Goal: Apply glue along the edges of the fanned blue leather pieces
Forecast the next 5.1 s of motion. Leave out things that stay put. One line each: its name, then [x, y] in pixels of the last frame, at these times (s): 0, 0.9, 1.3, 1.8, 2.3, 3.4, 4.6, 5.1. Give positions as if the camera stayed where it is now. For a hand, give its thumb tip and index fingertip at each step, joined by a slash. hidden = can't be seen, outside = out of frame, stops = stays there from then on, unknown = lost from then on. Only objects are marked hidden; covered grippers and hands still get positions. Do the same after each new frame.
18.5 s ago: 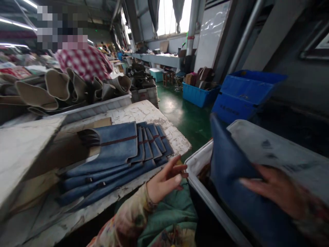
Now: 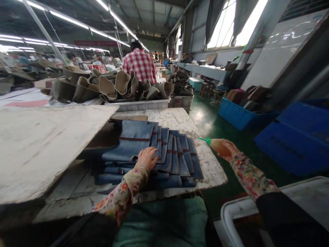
amber glue bottle with green nozzle: [218, 145] [202, 143] [195, 142] [186, 158] [208, 139] [199, 134] [203, 143] [205, 144]
left hand: [158, 158]/[158, 152] [155, 158]/[156, 153] [174, 155]/[173, 151] [184, 159]/[183, 155] [158, 160]/[159, 155] stops

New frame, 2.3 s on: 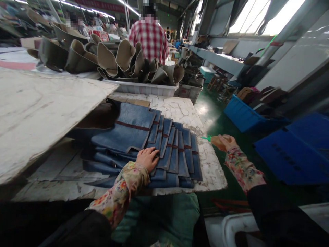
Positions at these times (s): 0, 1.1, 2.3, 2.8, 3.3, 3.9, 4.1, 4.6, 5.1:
amber glue bottle with green nozzle: [220, 142] [208, 133] [213, 145] [215, 147] [216, 150] [219, 162] [221, 167] [222, 167] [223, 170]
right hand: [218, 136]/[223, 136] [205, 130]/[211, 128] [210, 143]/[212, 139] [212, 144]/[215, 141] [214, 149]/[216, 144] [218, 160]/[218, 154] [221, 167]/[220, 159] [221, 168]/[221, 159] [223, 172]/[222, 162]

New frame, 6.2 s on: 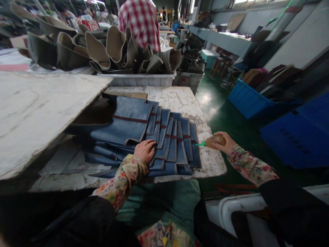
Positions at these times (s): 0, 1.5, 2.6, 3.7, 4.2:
amber glue bottle with green nozzle: [214, 142] [206, 122] [199, 115] [200, 125] [202, 131]
right hand: [212, 145]/[215, 136] [202, 123]/[207, 117] [196, 114]/[202, 108] [197, 123]/[201, 119] [199, 129]/[201, 124]

